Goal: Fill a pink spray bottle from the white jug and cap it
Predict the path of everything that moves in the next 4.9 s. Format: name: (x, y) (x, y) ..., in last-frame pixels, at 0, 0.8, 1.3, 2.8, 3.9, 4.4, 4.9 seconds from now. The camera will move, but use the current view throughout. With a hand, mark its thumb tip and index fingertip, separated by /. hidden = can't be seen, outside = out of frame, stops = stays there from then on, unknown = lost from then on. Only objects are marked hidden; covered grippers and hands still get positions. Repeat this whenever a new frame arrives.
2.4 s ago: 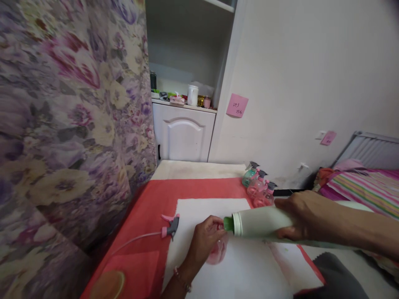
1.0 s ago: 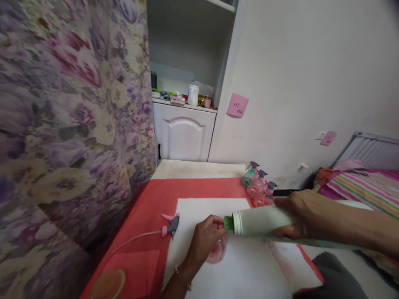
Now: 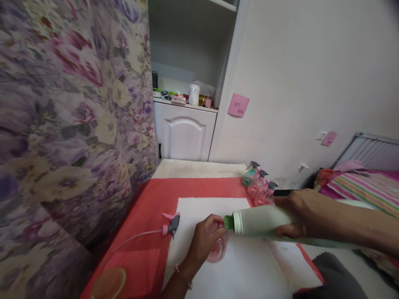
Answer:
white jug with green spout: (293, 223) (293, 222) (293, 222) (293, 221) (293, 221) (293, 236) (294, 246)
right hand: (278, 230)/(284, 218) (279, 228)/(283, 217) (280, 229)/(284, 217) (278, 230)/(284, 217) (278, 228)/(282, 217) (280, 236)/(291, 230) (282, 231)/(289, 233)

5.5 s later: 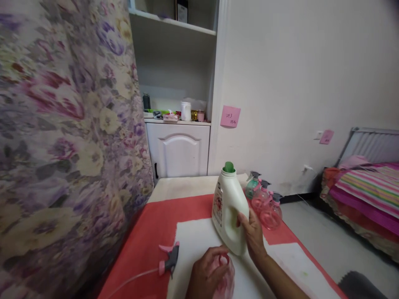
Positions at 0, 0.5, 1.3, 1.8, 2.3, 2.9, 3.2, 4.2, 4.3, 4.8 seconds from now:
clear pink spray bottle: (224, 279) (222, 273) (216, 276) (216, 276) (216, 276) (216, 276) (217, 278) (254, 288) (255, 290) (253, 292)
left hand: (226, 265)/(228, 254) (225, 265)/(225, 251) outside/(197, 280) outside/(191, 294) outside outside/(197, 284) outside/(200, 290) outside/(208, 291) outside/(209, 297) (163, 286)/(166, 267)
right hand: (240, 214)/(242, 221) (229, 224)/(227, 220) outside/(260, 291) outside outside outside/(252, 275) outside/(226, 254) outside/(260, 266) outside/(260, 266) outside/(259, 267)

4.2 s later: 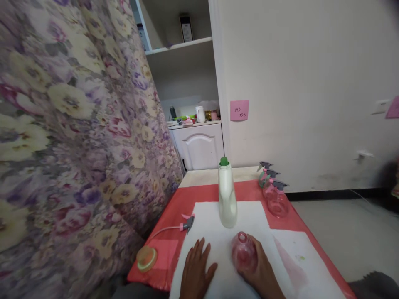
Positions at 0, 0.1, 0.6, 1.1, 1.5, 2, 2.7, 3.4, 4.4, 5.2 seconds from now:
grey and pink spray head with tube: (188, 223) (188, 223) (188, 223) (189, 220) (190, 196) (202, 195) (230, 207) (238, 226) stops
left hand: (210, 263)/(209, 245) (209, 265)/(210, 249) (180, 234)/(184, 225) (184, 225)/(188, 223) (191, 203)/(192, 196) (214, 207)/(210, 199) (240, 219)/(235, 212) (249, 238)/(242, 229) (249, 237)/(246, 233) (243, 242)/(241, 227)
right hand: (243, 261)/(248, 237) (243, 262)/(248, 238) (243, 259)/(248, 239) (244, 255)/(248, 238) (244, 258)/(248, 237) (245, 263)/(248, 236) (245, 267)/(248, 236) (243, 263)/(248, 235) (241, 262)/(248, 234) (246, 240)/(238, 233)

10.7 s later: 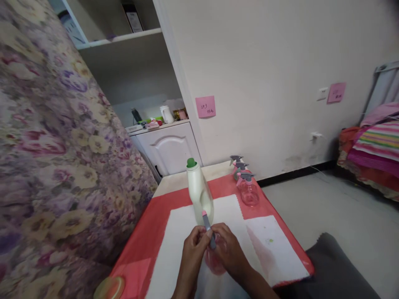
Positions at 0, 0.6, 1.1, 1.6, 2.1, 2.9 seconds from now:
left hand: (212, 229)/(210, 236) (214, 229)/(211, 238) (215, 229)/(211, 238) (203, 242)/(211, 242) (200, 259)/(207, 263) (195, 269)/(194, 259)
right hand: (210, 242)/(208, 235) (212, 240)/(212, 236) (214, 240)/(213, 235) (225, 267)/(222, 239) (231, 245)/(225, 236) (222, 266)/(220, 233)

